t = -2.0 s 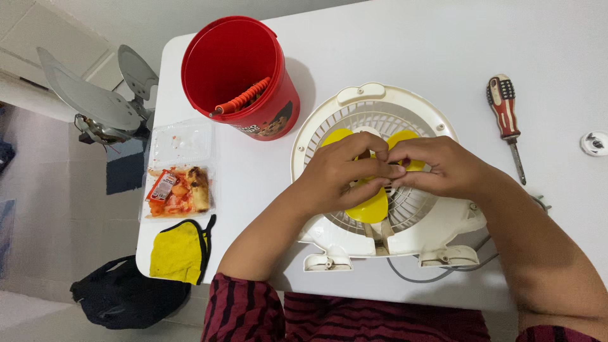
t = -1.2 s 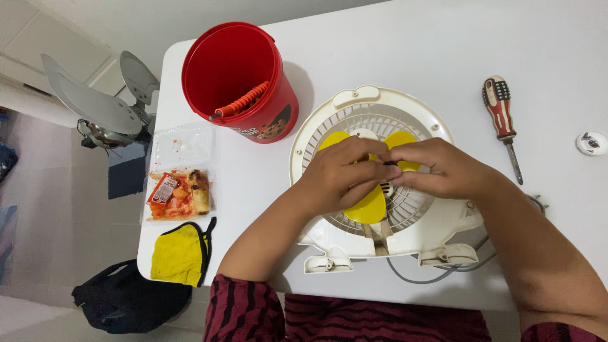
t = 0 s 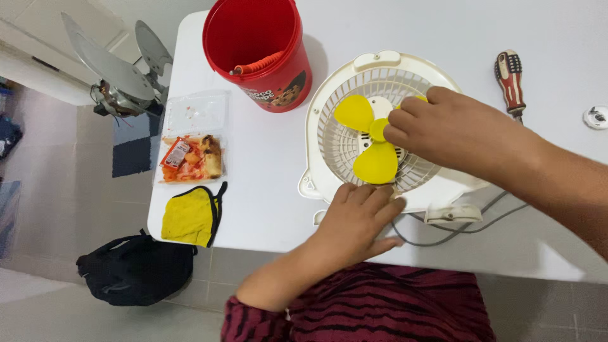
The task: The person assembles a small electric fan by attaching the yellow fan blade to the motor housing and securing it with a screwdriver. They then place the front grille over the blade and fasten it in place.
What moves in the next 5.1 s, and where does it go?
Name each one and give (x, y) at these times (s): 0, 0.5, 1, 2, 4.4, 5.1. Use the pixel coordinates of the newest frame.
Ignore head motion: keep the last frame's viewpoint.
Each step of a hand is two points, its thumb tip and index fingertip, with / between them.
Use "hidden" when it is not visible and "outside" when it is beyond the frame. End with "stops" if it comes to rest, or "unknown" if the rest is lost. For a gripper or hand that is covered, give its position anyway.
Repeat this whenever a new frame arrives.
red and white flag-pattern screwdriver: (513, 92) (513, 92) (513, 92) (513, 92) (513, 92) (531, 72)
small black and yellow screwdriver: hidden hidden hidden hidden (515, 167) (508, 183)
left hand: (398, 245)/(403, 201) (394, 216)/(381, 204) (391, 218)/(378, 206) (391, 219)/(377, 209) outside (407, 269)/(399, 232)
right hand: (420, 140)/(399, 131) (406, 138)/(402, 134) (415, 132)/(403, 123) (416, 127)/(414, 124) (500, 167)/(521, 156) (533, 58)/(538, 60)

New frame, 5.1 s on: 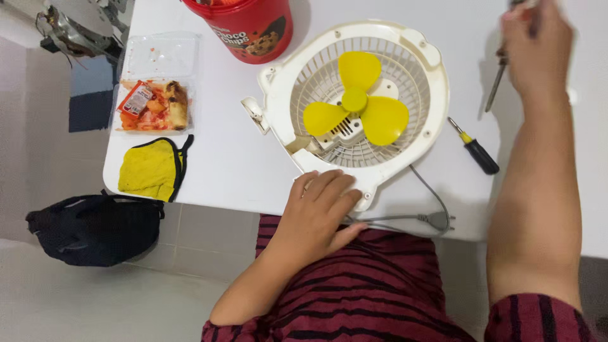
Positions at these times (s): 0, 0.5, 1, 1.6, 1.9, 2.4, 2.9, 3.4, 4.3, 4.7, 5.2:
white electric fan with yellow blade: (355, 109) (356, 111) (362, 112) (364, 112) (365, 113) (368, 113) (365, 119) (368, 117) stops
red and white flag-pattern screwdriver: (509, 43) (393, 71) (362, 100) (349, 100) (356, 86) (351, 108) (338, 95) (339, 108) (344, 97) (343, 117) (335, 104)
left hand: (367, 231)/(362, 194) (361, 222)/(351, 160) (338, 199)/(347, 173) (326, 199)/(340, 172) (333, 204)/(340, 173) (332, 202)/(340, 173) (337, 205)/(341, 170) (331, 206)/(338, 171) (325, 212)/(340, 173) stops
right hand: (513, 28)/(517, 31) (377, 95)/(428, 22) (354, 122)/(370, 64) (352, 121)/(352, 69) (337, 107)/(361, 53) (331, 104)/(334, 93) (327, 87)/(341, 111) (334, 75)/(331, 96) (329, 100)/(332, 113) (343, 109)/(331, 108) (333, 105)/(325, 102)

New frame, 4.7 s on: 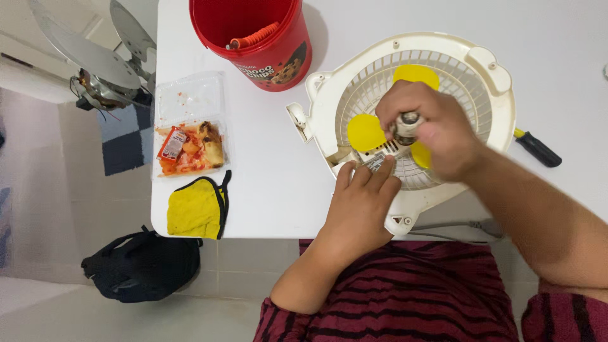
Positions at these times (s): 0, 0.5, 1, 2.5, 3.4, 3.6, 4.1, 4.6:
red and white flag-pattern screwdriver: (406, 130) (401, 120) (410, 105) (421, 114) (422, 115) (426, 117) (432, 118) (432, 117)
left hand: (382, 222)/(395, 185) (381, 221)/(394, 183) (387, 218)/(393, 184) (418, 149)/(400, 109) (418, 142)/(410, 112) (422, 140)/(415, 110) (422, 140)/(413, 117) (423, 140)/(411, 116)
right hand: (404, 123)/(391, 123) (404, 121)/(386, 118) (404, 103)/(393, 104) (428, 109)/(415, 93) (421, 130)/(420, 107) (414, 139)/(421, 109) (438, 117)/(427, 99) (419, 134)/(429, 102)

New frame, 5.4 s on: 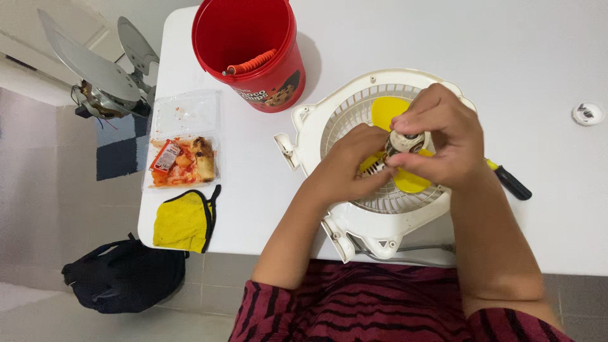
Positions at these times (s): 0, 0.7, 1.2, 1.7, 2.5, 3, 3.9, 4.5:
right hand: (389, 162)/(404, 131) (404, 158)/(398, 138) (394, 164)/(408, 137) (409, 152)/(413, 129) (409, 149)/(408, 133) (396, 157)/(416, 131) (408, 155)/(419, 130) (412, 158)/(400, 129)

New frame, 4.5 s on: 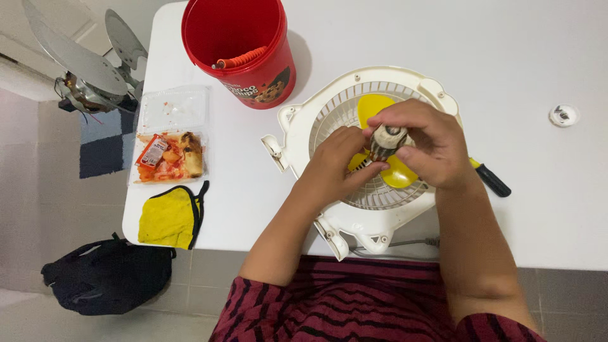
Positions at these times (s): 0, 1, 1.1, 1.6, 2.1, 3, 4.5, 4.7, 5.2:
red and white flag-pattern screwdriver: (385, 144) (384, 140) (385, 137) (386, 131) (372, 143) (373, 152) (381, 153) (379, 154) (384, 146)
left hand: (384, 167)/(374, 136) (383, 164)/(373, 133) (383, 162)/(373, 141) (381, 159)/(371, 145) (375, 169)/(366, 140) (368, 180)/(371, 129) stops
right hand: (399, 152)/(388, 124) (387, 149)/(400, 123) (386, 150)/(403, 122) (372, 152)/(405, 117) (371, 152)/(352, 127) (382, 162)/(363, 130) (402, 157)/(371, 121) (412, 155)/(376, 126) (393, 151)/(380, 129)

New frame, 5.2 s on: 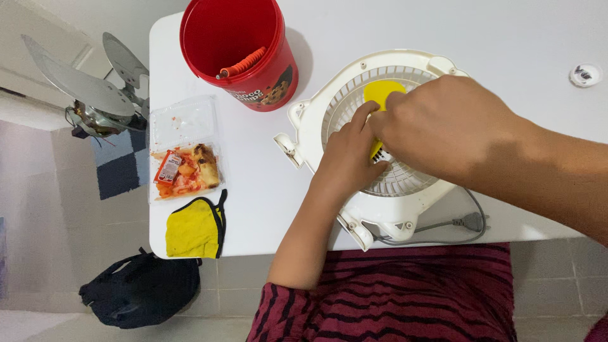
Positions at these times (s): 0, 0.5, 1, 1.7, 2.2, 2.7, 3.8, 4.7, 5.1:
white electric fan with yellow blade: (382, 139) (380, 140) (384, 144) (384, 144) (398, 134) (400, 132) (400, 137) (391, 141) (393, 141)
red and white flag-pattern screwdriver: (400, 133) (407, 123) (489, 179) (498, 207) (534, 147) (459, 145) (412, 137) (395, 147) (400, 149)
left hand: (385, 169)/(384, 119) (387, 168)/(385, 114) (406, 219)/(404, 197) (406, 226)/(410, 223) (425, 246)/(397, 180) (427, 242)/(393, 177) (424, 246)/(395, 186) (419, 239)/(387, 187) (419, 240)/(388, 188)
right hand: (409, 137)/(393, 116) (409, 131)/(428, 93) (514, 162)/(524, 152) (538, 195)/(540, 191) (559, 154)/(574, 131) (457, 168)/(478, 113) (432, 151)/(408, 128) (400, 145)/(406, 111) (423, 148)/(402, 134)

